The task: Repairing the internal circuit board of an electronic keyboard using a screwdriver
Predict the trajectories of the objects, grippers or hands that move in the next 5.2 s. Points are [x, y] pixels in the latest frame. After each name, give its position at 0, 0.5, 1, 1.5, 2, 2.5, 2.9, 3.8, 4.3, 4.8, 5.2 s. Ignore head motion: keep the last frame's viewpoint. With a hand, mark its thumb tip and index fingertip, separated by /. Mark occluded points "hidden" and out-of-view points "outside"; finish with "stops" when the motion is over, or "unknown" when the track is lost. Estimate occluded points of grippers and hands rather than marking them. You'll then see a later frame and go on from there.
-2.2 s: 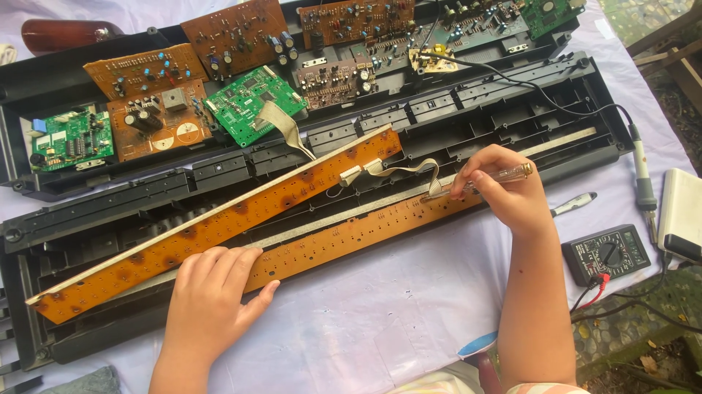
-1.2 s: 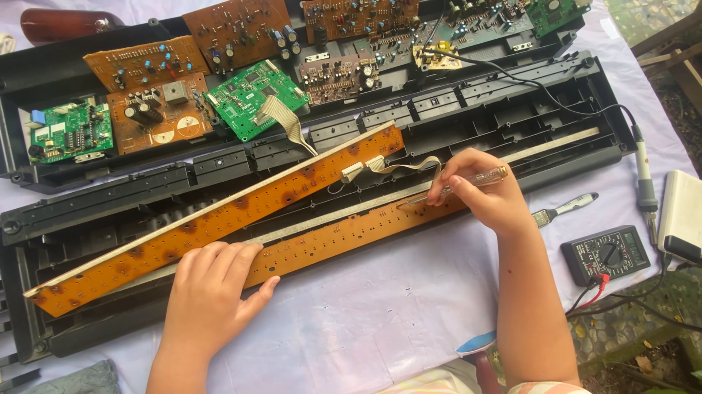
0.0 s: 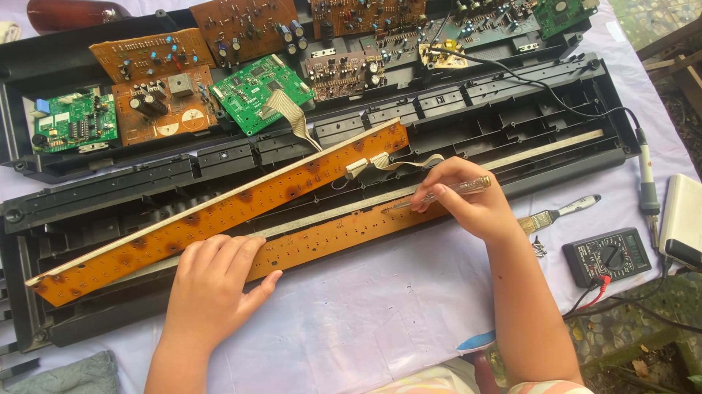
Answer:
clear-handled screwdriver with brass cap: [441, 194] [470, 184] [487, 179] [464, 185] [501, 175] [509, 175] [515, 174] [506, 173] [500, 181] [473, 198] [440, 206]
right hand: [431, 186]/[428, 189] [459, 172]/[456, 173] [469, 167]/[468, 162] [453, 173]/[451, 168] [490, 156]/[487, 156] [505, 160]/[492, 161] [510, 152]/[498, 156] [495, 147]/[488, 140] [494, 158]/[475, 158] [464, 186]/[441, 184] [435, 202]/[418, 205]

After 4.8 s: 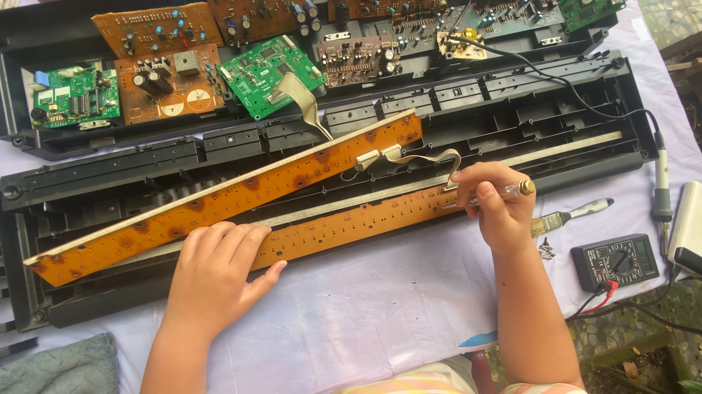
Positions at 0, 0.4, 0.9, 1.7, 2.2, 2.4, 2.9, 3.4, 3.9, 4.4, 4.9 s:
clear-handled screwdriver with brass cap: [490, 196] [455, 203] [453, 212] [467, 199] [464, 199] [470, 196] [469, 202] [466, 202] [467, 203] [450, 212] [467, 203]
right hand: [482, 184]/[458, 180] [451, 199]/[432, 201] [448, 208]/[429, 207] [462, 189]/[446, 190] [459, 186]/[445, 192] [466, 185]/[452, 189] [467, 190]/[450, 193] [462, 192]/[446, 197] [463, 195]/[447, 198] [443, 203]/[427, 210] [462, 193]/[446, 199]

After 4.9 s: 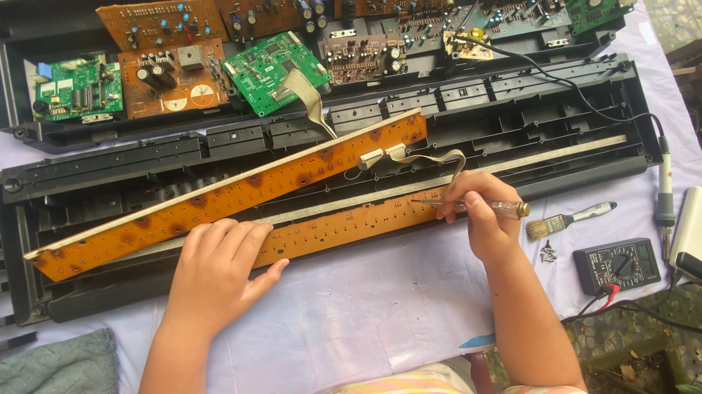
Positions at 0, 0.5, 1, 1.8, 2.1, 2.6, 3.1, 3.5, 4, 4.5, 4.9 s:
clear-handled screwdriver with brass cap: [472, 205] [493, 195] [493, 203] [507, 200] [498, 197] [505, 198] [507, 203] [515, 196] stops
right hand: [468, 194]/[451, 200] [483, 176]/[464, 187] [489, 182]/[467, 196] [506, 173]/[481, 193] [491, 170]/[471, 192] [500, 171]/[475, 196] [507, 177]/[477, 198] [515, 170]/[482, 189] stops

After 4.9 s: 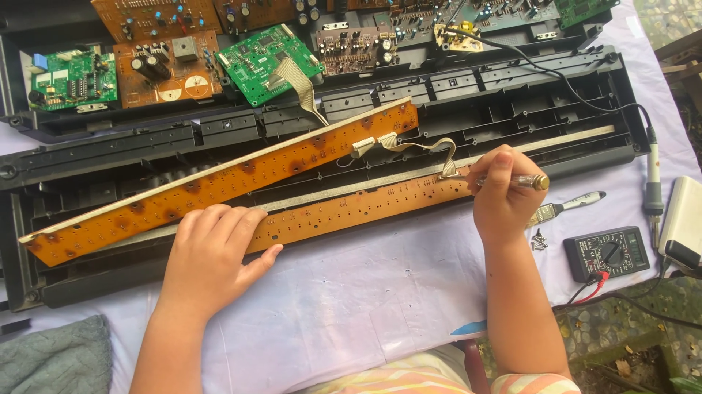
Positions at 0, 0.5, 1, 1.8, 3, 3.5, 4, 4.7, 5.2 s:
clear-handled screwdriver with brass cap: [500, 180] [507, 178] [457, 187] [445, 189] [449, 191] [445, 192] [450, 192] [449, 196] [450, 198]
left hand: [278, 245]/[262, 214] [278, 246]/[262, 214] [278, 246]/[263, 214] [277, 245]/[262, 214] [278, 246]/[262, 213] [279, 245]/[262, 213] [279, 246]/[263, 213] [275, 250]/[256, 216] [298, 248]/[288, 219]
right hand: [505, 150]/[469, 175] [516, 148]/[480, 170] [452, 171]/[432, 189] [438, 174]/[419, 191] [451, 175]/[428, 188] [443, 178]/[419, 187] [449, 177]/[422, 190] [456, 178]/[429, 187] [455, 176]/[429, 192]

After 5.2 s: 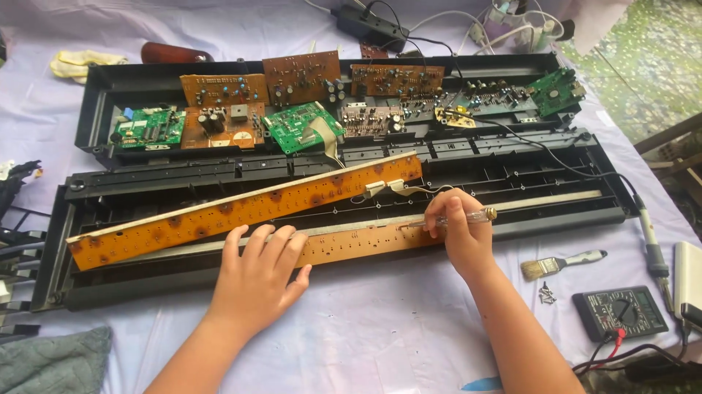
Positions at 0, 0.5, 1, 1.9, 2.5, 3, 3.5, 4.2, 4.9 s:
left hand: [307, 266]/[301, 235] [353, 289]/[379, 276] [360, 292]/[376, 276] [361, 294]/[372, 273] [361, 295]/[371, 275] [361, 295]/[368, 278] stops
right hand: [453, 197]/[432, 218] [451, 195]/[432, 215] [458, 200]/[434, 214] [454, 192]/[440, 213] [459, 189]/[443, 207] [458, 187]/[443, 212] [455, 189]/[441, 213] [471, 191]/[449, 211] [471, 190]/[447, 212]

